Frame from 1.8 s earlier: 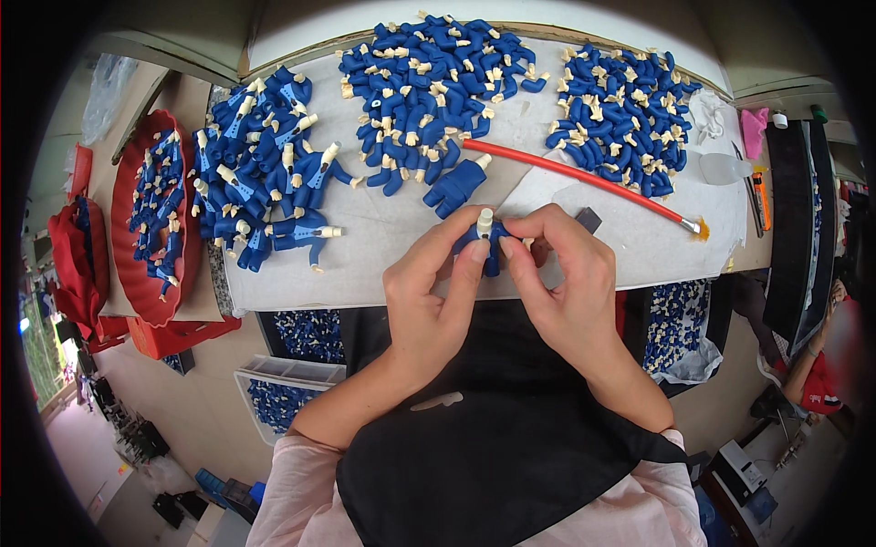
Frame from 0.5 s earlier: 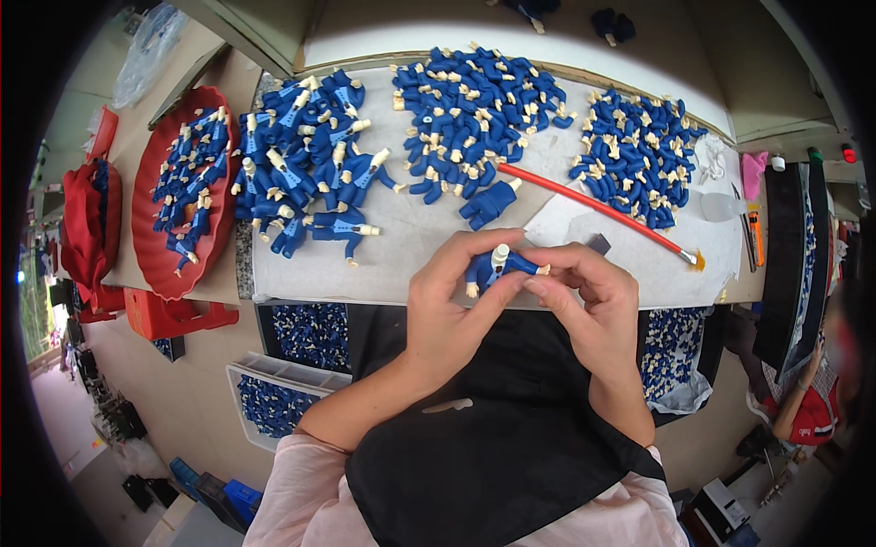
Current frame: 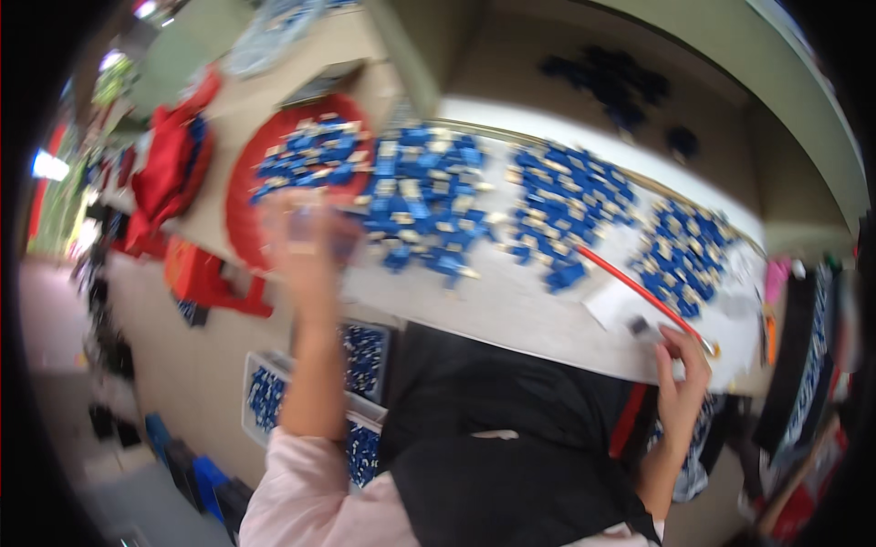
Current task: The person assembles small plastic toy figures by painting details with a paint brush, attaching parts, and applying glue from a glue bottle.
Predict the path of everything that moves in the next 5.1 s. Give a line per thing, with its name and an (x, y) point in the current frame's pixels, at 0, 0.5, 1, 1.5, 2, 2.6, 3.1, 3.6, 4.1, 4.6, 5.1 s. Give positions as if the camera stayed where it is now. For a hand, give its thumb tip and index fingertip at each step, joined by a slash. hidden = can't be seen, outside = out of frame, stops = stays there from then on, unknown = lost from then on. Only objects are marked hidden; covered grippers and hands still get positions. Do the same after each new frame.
red paint brush: (646, 294) (646, 294) (642, 296) (790, 333) (783, 302) (784, 294) (783, 311) stops
glue bottle with yellow nozzle: (739, 300) (739, 300) (739, 300) (739, 300) (739, 300) (739, 300) (739, 300) (739, 300) (739, 300) (744, 311) (742, 329)
bunch of blue toy bodies: (609, 82) (609, 82) (609, 82) (609, 82) (609, 82) (609, 82) (620, 116) (631, 123) (651, 124) (641, 116) (641, 116)
left hand: (319, 202)/(316, 202) (415, 208)/(404, 164) (546, 316)/(574, 298) (578, 351)/(607, 332) (584, 362)/(615, 347) (625, 172)/(633, 146) (625, 78)/(611, 61) (664, 95)/(655, 76) (646, 123)/(657, 106) (731, 242)/(734, 238) (730, 273)/(727, 260)
right hand: (659, 349)/(664, 330) (628, 337)/(635, 314) (655, 327)/(666, 309) (760, 395)/(774, 381) (775, 319)/(776, 313) (783, 306)/(780, 306) (746, 307)/(751, 296) (651, 145)/(682, 120) (743, 331)/(754, 321) (735, 305)/(746, 293) (743, 317)/(743, 302)

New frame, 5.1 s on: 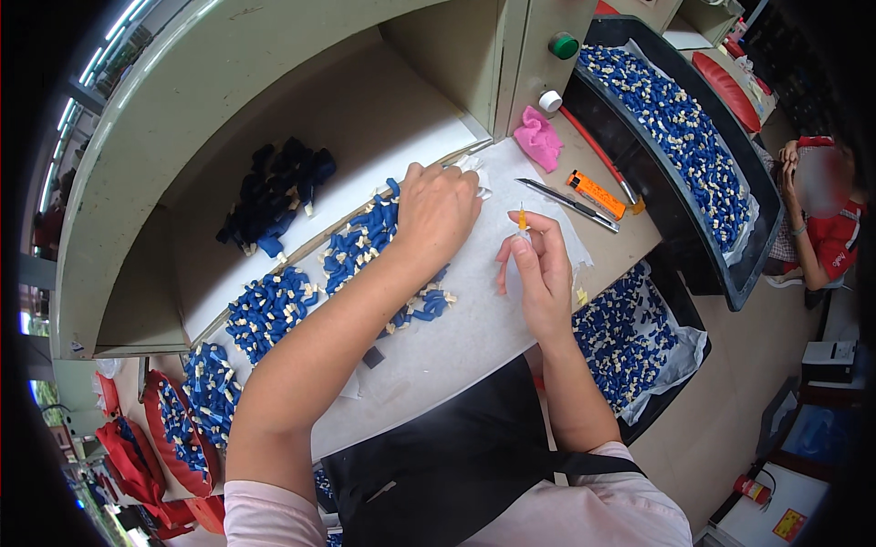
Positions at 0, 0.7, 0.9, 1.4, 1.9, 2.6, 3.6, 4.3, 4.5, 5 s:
glue bottle with yellow nozzle: (517, 260) (484, 289) (484, 289) (481, 285) (500, 299) (504, 306) (506, 302) (516, 315) (533, 298) (517, 280)
crumpled white tissue: (472, 176) (470, 237) (477, 237) (496, 206) (464, 157) (508, 229) (525, 228) (489, 199) stops
bunch of blue toy bodies: (276, 194) (276, 194) (276, 194) (276, 194) (276, 194) (276, 194) (276, 194) (276, 194) (276, 194) (251, 200)
left hand: (483, 203)/(466, 198) (457, 245)/(464, 241) (465, 247)/(470, 239) (476, 217)/(481, 215) (455, 143)/(461, 144) (491, 244)/(500, 240) (506, 236)/(514, 232) (473, 178)/(465, 173) (398, 176)/(389, 172) (281, 192)/(268, 170)
right hand: (518, 240)/(513, 220) (478, 270)/(481, 254) (477, 267)/(473, 256) (482, 240)/(474, 243) (505, 264)/(491, 266) (515, 260)/(497, 266) (522, 253)/(498, 264) (530, 272)/(512, 279) (551, 266)/(543, 260) (532, 287)/(550, 248)

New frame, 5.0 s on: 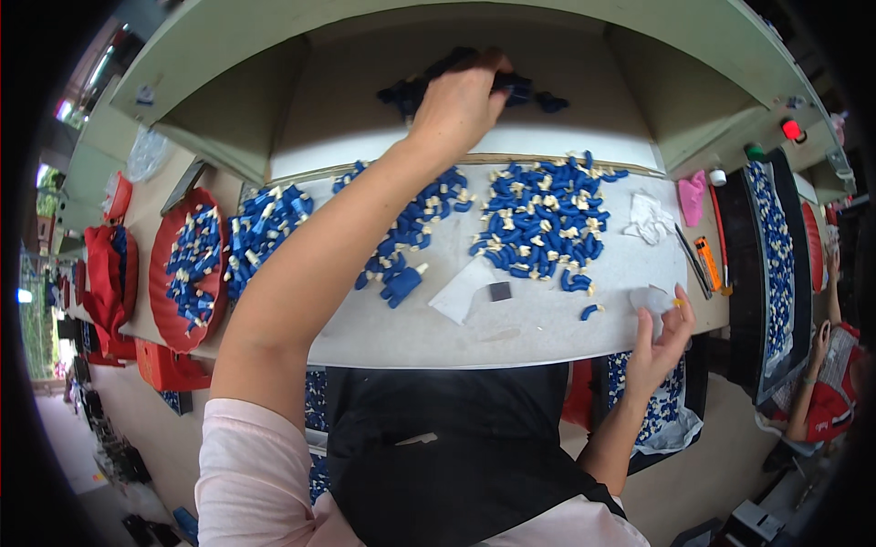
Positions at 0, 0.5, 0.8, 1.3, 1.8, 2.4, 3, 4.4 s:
glue bottle with yellow nozzle: (652, 302) (557, 332) (550, 347) (574, 353) (573, 360) (521, 430) (514, 429) (505, 433)
bunch of blue toy bodies: (458, 85) (468, 114) stops
blue toy figure: hidden (484, 333) (463, 335) (439, 351) (453, 350) (463, 375) stops
left hand: (502, 100)/(503, 74) (475, 335)/(480, 306) (458, 327)/(468, 299) (428, 347)/(447, 325) (433, 347)/(464, 317) (442, 361)/(471, 350) (444, 359)/(472, 348) (443, 357)/(471, 338)
right hand: (647, 314)/(677, 293) (559, 349)/(575, 304) (546, 363)/(559, 317) (574, 377)/(593, 337) (579, 377)/(584, 340) (476, 454)/(534, 424) (473, 454)/(516, 422) (467, 457)/(513, 429)

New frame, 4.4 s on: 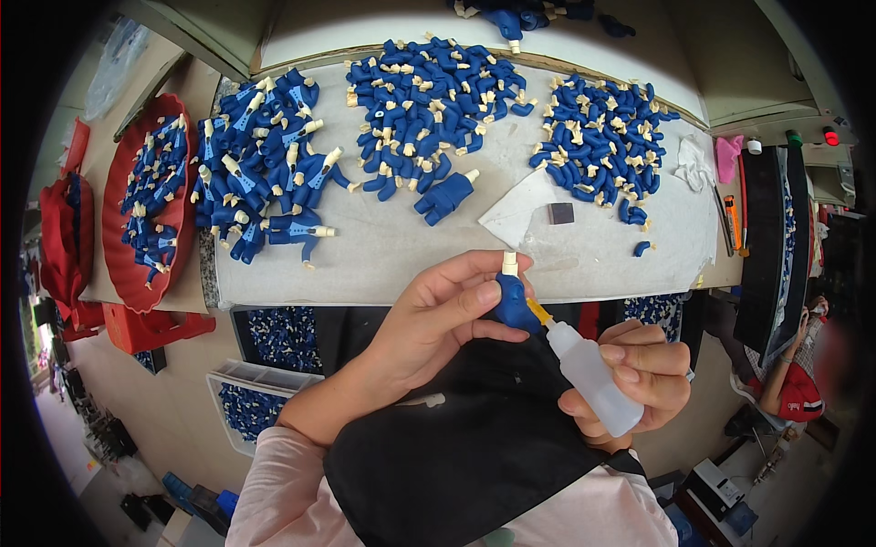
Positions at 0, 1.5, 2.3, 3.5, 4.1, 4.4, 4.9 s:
glue bottle with yellow nozzle: (595, 380) (589, 382) (590, 379) (588, 376) (622, 255) (546, 158) (537, 158)
blue toy figure: (513, 301) (507, 291) (517, 306) (513, 303) (443, 282) (383, 286) (410, 276)
left hand: (496, 284)/(524, 260) (491, 282)/(517, 252) (498, 286)/(529, 268) (497, 284)/(529, 265) (413, 269)/(450, 241) (350, 276)/(382, 242) (380, 272)/(407, 238)
right hand: (542, 414)/(612, 375) (536, 413)/(605, 374) (538, 414)/(611, 375) (537, 408)/(605, 374) (586, 263)/(623, 235) (517, 158)/(525, 142) (518, 158)/(515, 137)

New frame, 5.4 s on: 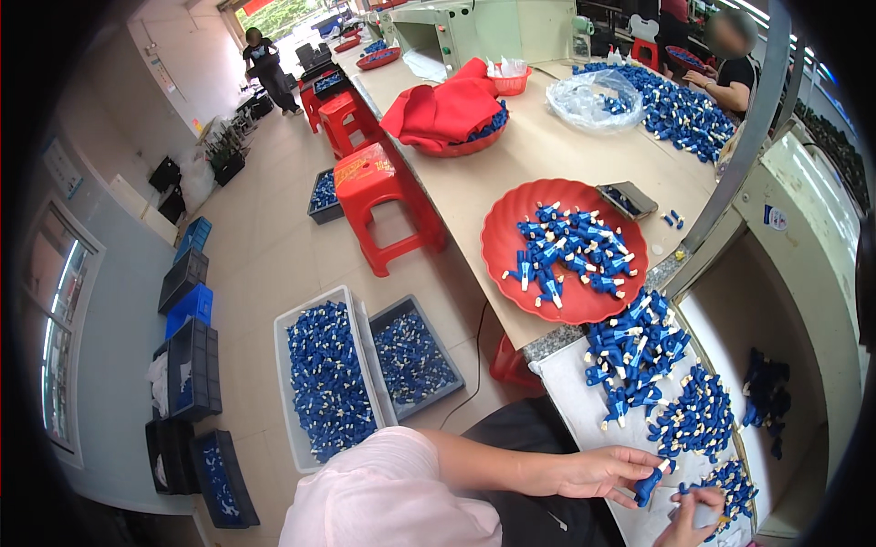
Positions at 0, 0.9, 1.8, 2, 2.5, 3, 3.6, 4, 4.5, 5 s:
glue bottle with yellow nozzle: (701, 514) outside outside outside outside outside outside outside outside outside
blue toy figure: (649, 484) (637, 505) (635, 511) (634, 513) (630, 511) (629, 507) (627, 516) stops
small blue toy arm: hidden (647, 514) (644, 514) (643, 516) (636, 513) (631, 510) (623, 511) stops
left hand: (648, 470)/(666, 470) (639, 490)/(650, 493) (638, 500)/(648, 500) (637, 502)/(647, 501) (632, 500)/(641, 498) (627, 507)/(643, 498) (634, 496)/(646, 501) (631, 492)/(644, 502) (632, 498)/(646, 503) (636, 506)/(646, 502)
right hand: (682, 498)/(693, 494) (641, 523)/(655, 517) (634, 522)/(653, 518) (634, 524)/(653, 519) (629, 529)/(645, 518) (620, 528)/(629, 529) (602, 534)/(631, 531) (611, 528)/(637, 527) (608, 534)/(631, 535) (598, 542)/(621, 533)

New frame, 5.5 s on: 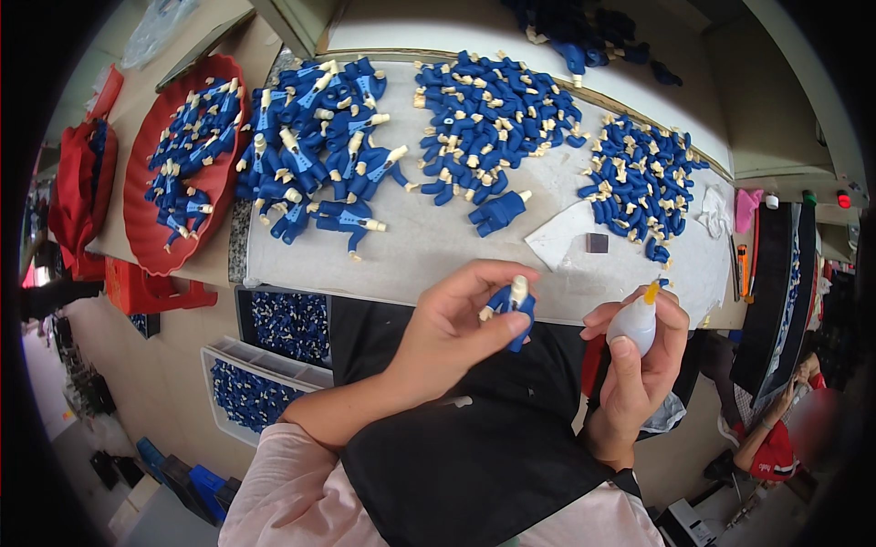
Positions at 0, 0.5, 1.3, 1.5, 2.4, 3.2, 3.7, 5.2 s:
glue bottle with yellow nozzle: (632, 325) (619, 323) (665, 356) (657, 341) (603, 383) (597, 381) stops
blue toy figure: (515, 312) (504, 298) (503, 306) (500, 303) (513, 324) (512, 323) (511, 321) (509, 314)
left hand: (519, 321)/(529, 276) (518, 314)/(524, 265) (517, 320)/(524, 277) (513, 316)/(521, 275) stops
right hand: (610, 341)/(637, 294) (611, 338)/(634, 285) (660, 381)/(684, 336) (662, 363)/(675, 320) (553, 411)/(620, 370) (548, 407)/(613, 369) (542, 400)/(607, 371) (542, 397)/(603, 369)

